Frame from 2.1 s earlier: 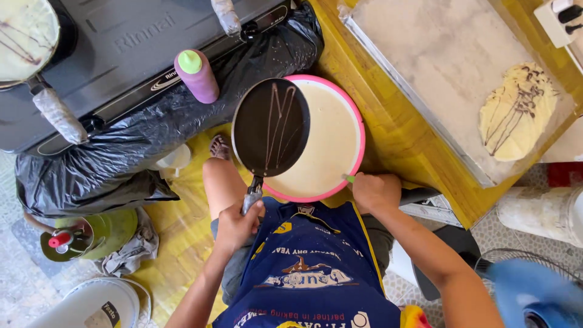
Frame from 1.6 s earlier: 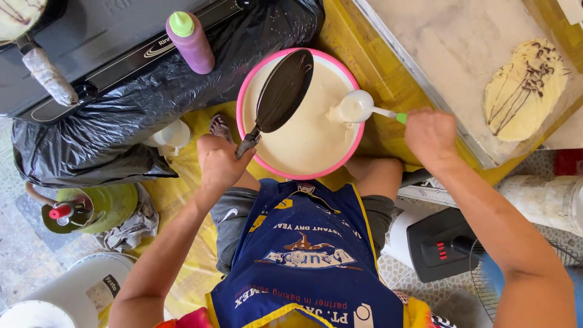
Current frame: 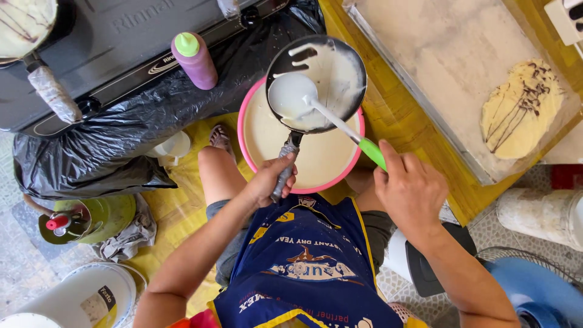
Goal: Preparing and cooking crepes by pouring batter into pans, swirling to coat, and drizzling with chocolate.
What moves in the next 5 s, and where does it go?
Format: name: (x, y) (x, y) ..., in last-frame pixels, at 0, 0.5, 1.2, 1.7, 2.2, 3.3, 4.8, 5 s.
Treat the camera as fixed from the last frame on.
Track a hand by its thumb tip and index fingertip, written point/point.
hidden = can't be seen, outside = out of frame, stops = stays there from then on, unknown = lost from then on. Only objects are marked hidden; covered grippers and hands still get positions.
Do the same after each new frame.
black crepe pan with wrapped handle: (317, 84) (327, 123) (344, 117) (298, 109) (310, 119) (278, 48) hidden hidden
black crepe pan with wrapped handle: (22, 26) (22, 26) (22, 26) (22, 26) (22, 26) outside (523, 127) (538, 111)
white ladle with green handle: (326, 114) (359, 112) (392, 121) (356, 147) (348, 171) hidden (368, 176) (368, 176)
left hand: (291, 153)/(295, 170) (294, 170)/(285, 182) (300, 185)/(295, 197) (261, 170)/(238, 170) (263, 167)/(245, 167) (198, 130)/(205, 139) unknown
right hand: (393, 165)/(385, 144) (394, 162)/(400, 146) (440, 183)/(447, 166) (387, 178)/(389, 163) (364, 182)/(360, 173) outside (488, 190)/(526, 178) (502, 175)/(544, 162)

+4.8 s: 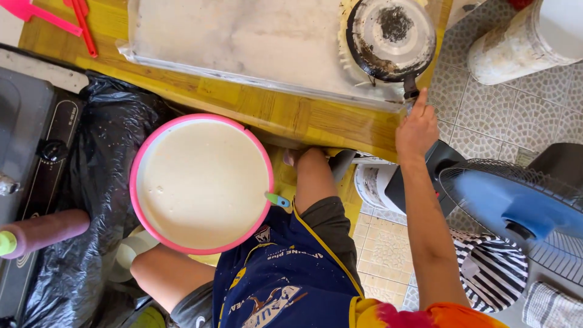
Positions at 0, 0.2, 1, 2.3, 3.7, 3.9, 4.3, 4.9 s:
black crepe pan with wrapped handle: (392, 36) (385, 19) outside (197, 210) (127, 243) (114, 243) (106, 243) (81, 247)
white ladle with green handle: (277, 200) (277, 200) (277, 200) (277, 200) (249, 178) (229, 165) (213, 198) (117, 209)
purple squeeze bottle with green cap: (44, 231) (44, 231) (44, 231) (282, 226) (29, 254) stops
right hand: (407, 118)/(426, 89) (400, 105)/(421, 73) (59, 264)/(42, 203) (242, 251)/(261, 198) (272, 169)/(272, 167) (272, 153)/(275, 150) (271, 190)/(266, 171) (225, 196)/(196, 190)

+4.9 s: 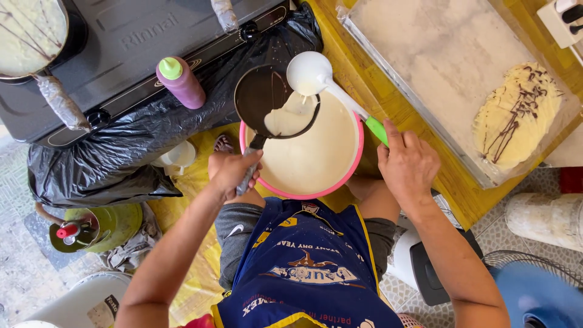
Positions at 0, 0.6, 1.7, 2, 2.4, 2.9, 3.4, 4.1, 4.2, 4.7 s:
black crepe pan with wrapped handle: (276, 102) (315, 97) (335, 130) (293, 120) (306, 116) (307, 117) (307, 111) (287, 113) (278, 100) outside
black crepe pan with wrapped handle: (224, 15) (224, 15) (224, 15) (224, 15) (224, 15) (224, 15) (224, 15) (224, 15) outside outside
white ladle with green handle: (339, 95) (325, 114) (375, 112) (361, 155) (341, 174) (340, 186) (344, 191) (349, 193) stops
left hand: (262, 153)/(261, 169) (298, 155)/(299, 171) (302, 190)/(295, 200) (265, 182)/(247, 183) (262, 168)/(249, 171) (271, 177)/(261, 179) (288, 173)/(274, 179) (284, 171)/(274, 183) (282, 157)/(272, 170) outside/(235, 11)
right hand: (390, 144)/(386, 124) (387, 163)/(382, 143) (409, 164)/(419, 146) (391, 186)/(394, 173) (365, 195)/(362, 183) (343, 197)/(343, 187) (347, 202)/(359, 186) (248, 18)/(248, 21) outside/(216, 14) outside

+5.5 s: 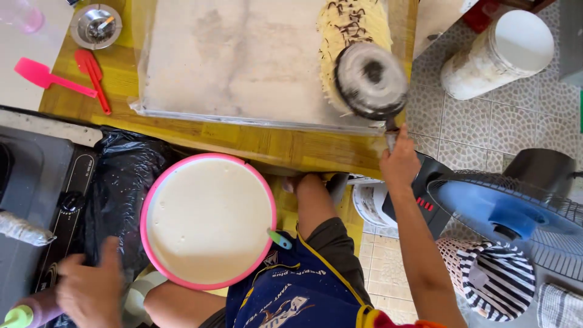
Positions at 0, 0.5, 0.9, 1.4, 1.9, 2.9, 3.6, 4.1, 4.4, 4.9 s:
black crepe pan with wrapped handle: (372, 80) (307, 41) (16, 324) outside (199, 246) (95, 293) (93, 315) (175, 261) (165, 245) (171, 237)
white ladle with green handle: (279, 239) (279, 239) (279, 239) (279, 239) (279, 239) (279, 239) (279, 239) (259, 211) (238, 200) (198, 238)
purple squeeze bottle with green cap: (35, 310) (35, 310) (43, 304) (53, 297) (251, 265) (127, 262) (50, 297) stops
left hand: (112, 240)/(77, 263) (227, 255)/(208, 240) outside outside (228, 316)/(231, 327) outside outside (199, 322)/outside (183, 310)/(172, 323) (183, 289)/(192, 296)
right hand: (386, 151)/(405, 126) (337, 138)/(346, 131) (139, 311)/outside (50, 312)/(49, 268) (233, 294)/(235, 245) (124, 283)/(110, 243) (205, 251)/(202, 226) (270, 203)/(272, 204) (279, 189)/(281, 184) (267, 229)/(252, 215)

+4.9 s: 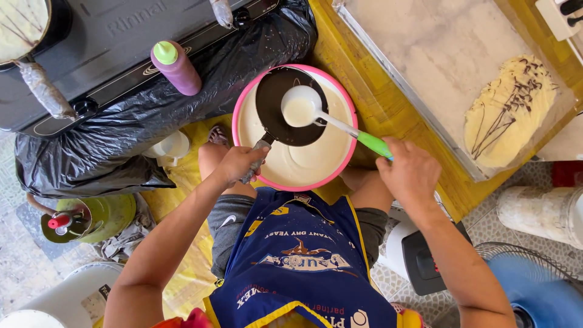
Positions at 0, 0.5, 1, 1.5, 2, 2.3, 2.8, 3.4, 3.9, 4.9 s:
black crepe pan with wrapped handle: (18, 27) (18, 27) (18, 27) (18, 27) (18, 27) (18, 27) (18, 27) (18, 27) (18, 27) outside
black crepe pan with wrapped handle: (291, 107) (280, 91) (314, 88) (331, 114) (320, 112) (297, 109) (305, 114) (302, 111) (303, 115) outside
white ladle with green handle: (332, 121) (333, 79) (325, 109) (366, 99) (366, 110) (367, 109) (343, 154) (337, 176) (341, 176) (349, 176)
left hand: (267, 149)/(262, 162) (261, 151)/(272, 163) (293, 140)/(297, 157) (299, 171)/(294, 180) (289, 172)/(287, 183) (269, 170)/(263, 181) (250, 158)/(235, 154) (260, 156)/(250, 158) (292, 175)/(291, 184) (47, 69)/(68, 82)
right hand: (385, 159)/(387, 140) (392, 135)/(391, 114) (381, 159)/(383, 140) (402, 159)/(411, 142) (406, 166)/(415, 151) (401, 163)/(410, 152) (373, 181)/(371, 166) (340, 183)/(341, 175) (142, 128)/(151, 118) (359, 115)/(327, 95)

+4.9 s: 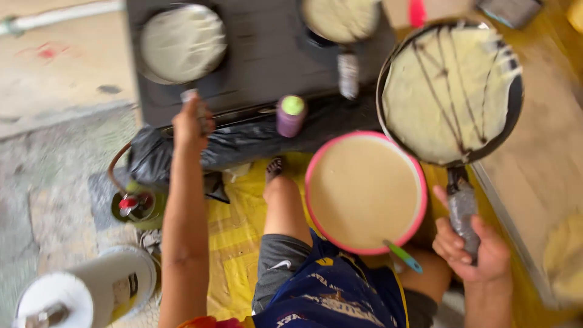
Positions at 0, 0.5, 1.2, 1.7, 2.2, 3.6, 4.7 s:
black crepe pan with wrapped handle: (450, 93) outside outside (217, 104) (229, 144) (155, 152) (358, 166)
white ladle with green handle: (402, 256) (402, 256) (402, 256) (402, 256) (402, 256) (402, 256) (444, 216)
purple squeeze bottle with green cap: (291, 116) (291, 116) (291, 116) (291, 116) (325, 127) (293, 107) (297, 116)
right hand: (472, 227)/(436, 194) outside (541, 273)/(534, 275) (329, 160)/(333, 155) (313, 127)/(337, 112) (280, 122)/(302, 96) (479, 248)/(482, 247)

